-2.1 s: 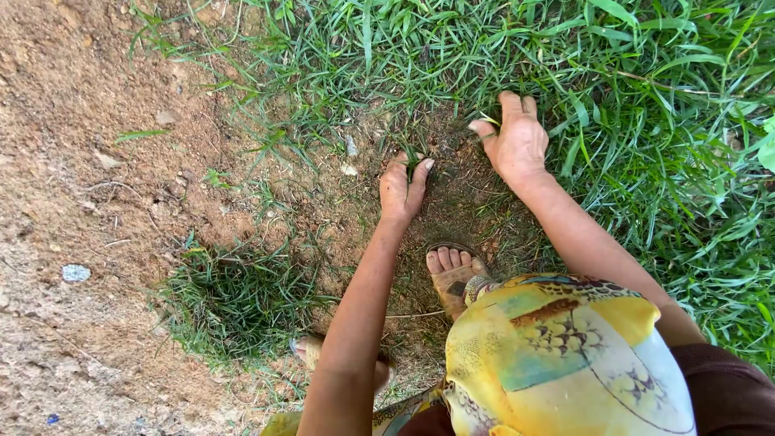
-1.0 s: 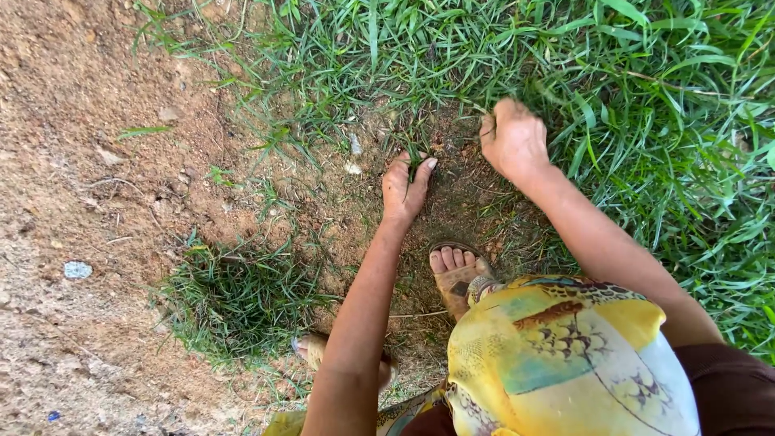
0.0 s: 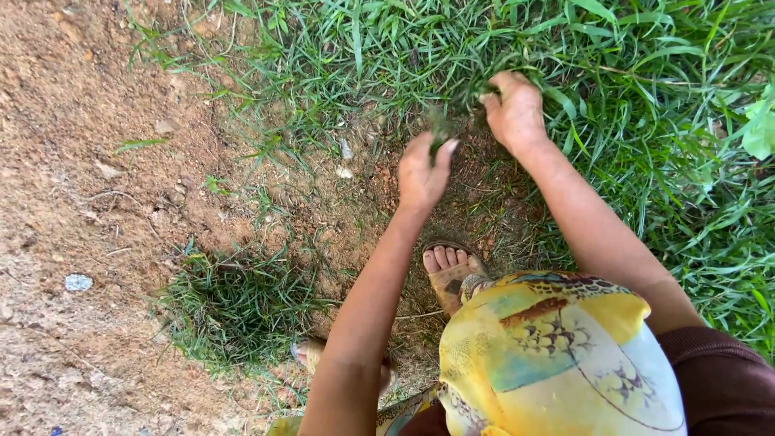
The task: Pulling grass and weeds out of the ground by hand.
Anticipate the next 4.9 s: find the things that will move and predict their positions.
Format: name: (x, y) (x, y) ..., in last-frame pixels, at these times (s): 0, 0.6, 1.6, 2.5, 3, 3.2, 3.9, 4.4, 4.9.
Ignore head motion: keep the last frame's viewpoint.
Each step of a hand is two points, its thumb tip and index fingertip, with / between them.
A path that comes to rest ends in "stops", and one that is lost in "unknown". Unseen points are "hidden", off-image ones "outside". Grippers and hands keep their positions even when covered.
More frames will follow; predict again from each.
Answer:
small bunch of grass: (437, 131) (460, 130) (460, 124) (461, 125) (461, 120) (464, 119) (431, 146) (426, 150) (429, 154)
grass tuft with roots: hidden hidden hidden (494, 105) (497, 72) (508, 70) (464, 132) (451, 101) (569, 37)
left hand: (449, 146)/(441, 136) (466, 131)/(455, 114) (469, 131)/(455, 119) (471, 131)/(457, 117) (471, 129)/(454, 114) (473, 129)/(456, 116) (441, 156)/(439, 149) (440, 158)/(433, 159) (440, 157)/(433, 157)
right hand: (485, 97)/(491, 85) (499, 127)/(504, 124) (518, 88)/(544, 62) (491, 138)/(505, 134) (491, 98)/(494, 74) (504, 91)/(505, 87) (471, 152)/(476, 140) (459, 119)/(459, 97) (540, 50)/(549, 46)

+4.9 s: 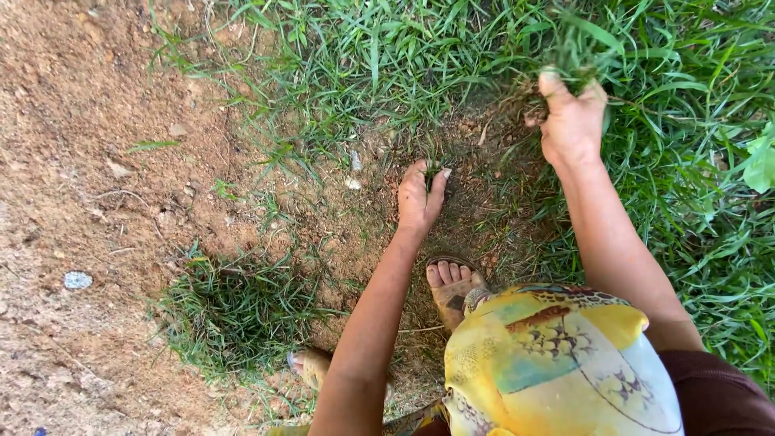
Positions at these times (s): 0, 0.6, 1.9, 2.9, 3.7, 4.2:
grass tuft with roots: (572, 63) (513, 59) (480, 67) (528, 56) (463, 57) (475, 70)
right hand: (544, 74)/(552, 70) (501, 82)/(511, 75) (474, 85)/(482, 53) (507, 76)/(507, 66) (459, 76)/(460, 65) (467, 93)/(480, 62)

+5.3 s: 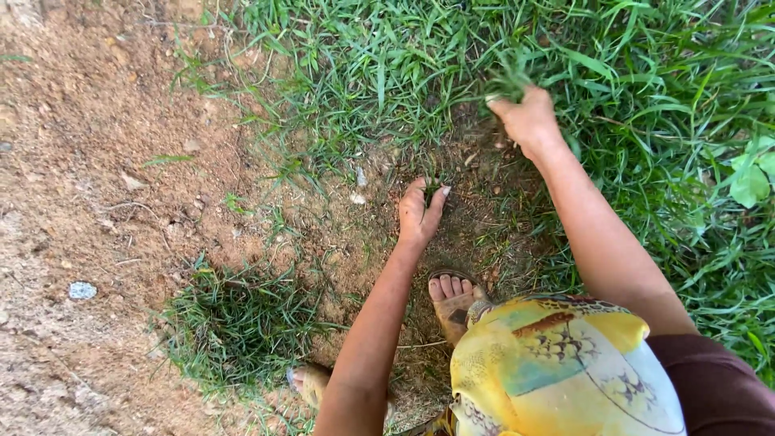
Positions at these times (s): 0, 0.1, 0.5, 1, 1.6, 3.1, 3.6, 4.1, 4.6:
small bunch of grass: (432, 184) (434, 183) (433, 182) (430, 182) (428, 183) (442, 109) (442, 113) (448, 106) (434, 122)
grass tuft with roots: (511, 80) (482, 90) (459, 77) (446, 118) (462, 128) (479, 81) (473, 95) (471, 92) (456, 120)
left hand: (445, 188)/(439, 186) (447, 188)/(441, 188) (447, 189)/(441, 186) (445, 187)/(438, 184) (441, 188)/(436, 184) (451, 135)/(456, 125) (445, 137)/(451, 123) (449, 128)/(453, 116) (440, 146)/(438, 133)
right hand: (490, 102)/(497, 82) (472, 108)/(489, 73) (459, 95)/(462, 84) (457, 136)/(456, 103) (457, 159)/(464, 153) (474, 99)/(482, 81) (475, 109)/(488, 82) (481, 111)/(486, 91) (472, 137)/(469, 115)

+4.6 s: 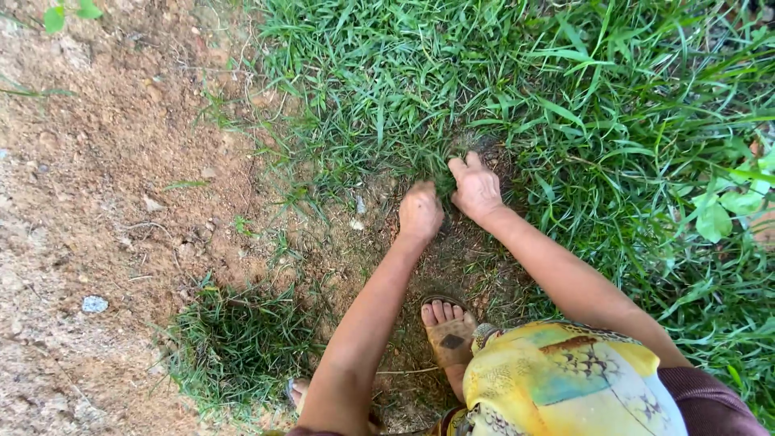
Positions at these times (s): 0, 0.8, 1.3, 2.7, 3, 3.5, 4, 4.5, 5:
small bunch of grass: (426, 174) (437, 161) (425, 165) (429, 170) (451, 211) (441, 186) (461, 172) (438, 175) (438, 173)
left hand: (432, 196)/(430, 184) (432, 176)/(435, 172) (423, 182)/(421, 174) (424, 182)/(420, 179) (447, 222)/(443, 221) (442, 215)/(439, 192) (472, 213)/(454, 153) (443, 192)/(432, 175) (442, 193)/(429, 176)
right hand: (460, 188)/(457, 169) (468, 176)/(464, 157) (460, 187)/(462, 165) (457, 189)/(461, 165) (458, 186)/(463, 163) (461, 215)/(456, 205) (470, 196)/(470, 148) (534, 145)/(539, 132) (533, 146)/(542, 151)

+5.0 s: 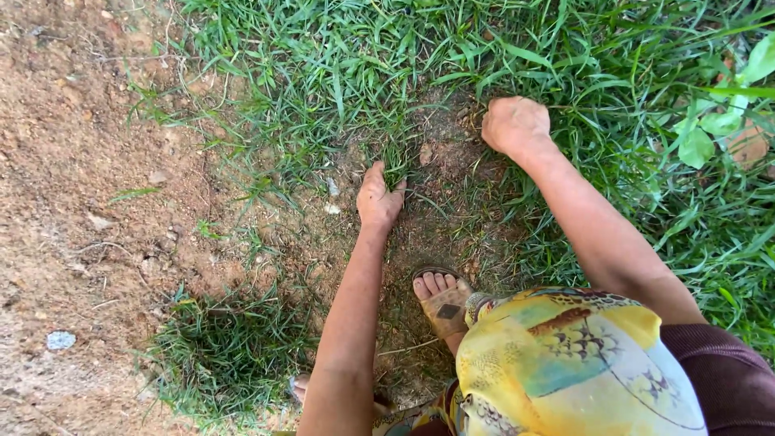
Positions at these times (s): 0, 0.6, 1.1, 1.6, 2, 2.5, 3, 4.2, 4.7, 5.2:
small bunch of grass: (395, 163) (397, 173) (396, 161) (392, 160) (393, 162) (393, 165) (395, 161) (394, 175) stops
tuft of green grass blades: hidden hidden hidden hidden hidden (466, 83) (501, 220) hidden hidden hidden
left hand: (403, 184)/(386, 168) (404, 185)/(383, 165) (403, 176)/(381, 157) (402, 177)/(383, 160) (402, 178)/(383, 161) (404, 181)/(384, 164) (404, 177)/(381, 162) (412, 186)/(399, 170) (415, 191)/(401, 179) (412, 189)/(400, 178)
right hand: (490, 117)/(501, 121) (455, 121)/(452, 106) (463, 145)/(472, 154) (467, 89)/(460, 67) (439, 169)/(436, 171) (473, 111)/(487, 108) (503, 250)/(512, 246) (447, 157)/(443, 155) (461, 73)/(467, 62) (456, 60)/(452, 46)

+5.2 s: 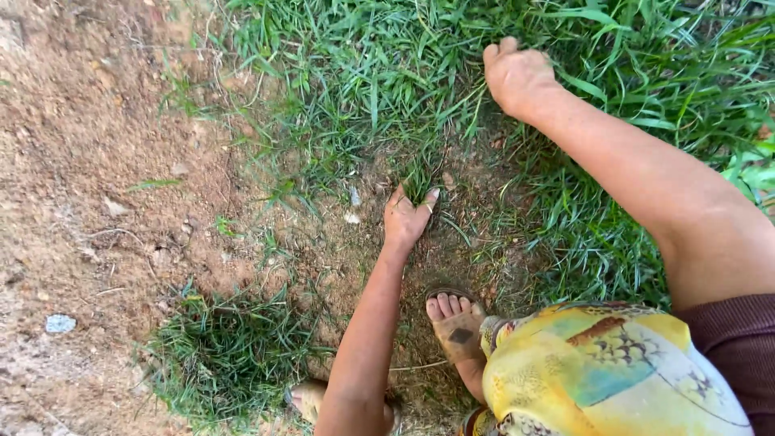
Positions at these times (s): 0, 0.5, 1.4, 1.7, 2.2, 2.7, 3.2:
tuft of green grass blades: hidden (460, 186) (459, 121) (454, 142) (436, 125) (437, 159) (443, 156)
left hand: (436, 191)/(423, 179) (433, 186)/(420, 174) (434, 188)/(420, 179) (434, 187)/(421, 179) (423, 186)/(416, 178) (414, 184)/(414, 177) (428, 191)/(415, 179)
right hand: (498, 67)/(496, 52) (501, 163)/(493, 166) (487, 108)/(471, 92) (489, 138)/(477, 136) (461, 106)/(446, 80) (468, 165)/(468, 163) (492, 140)/(476, 135)

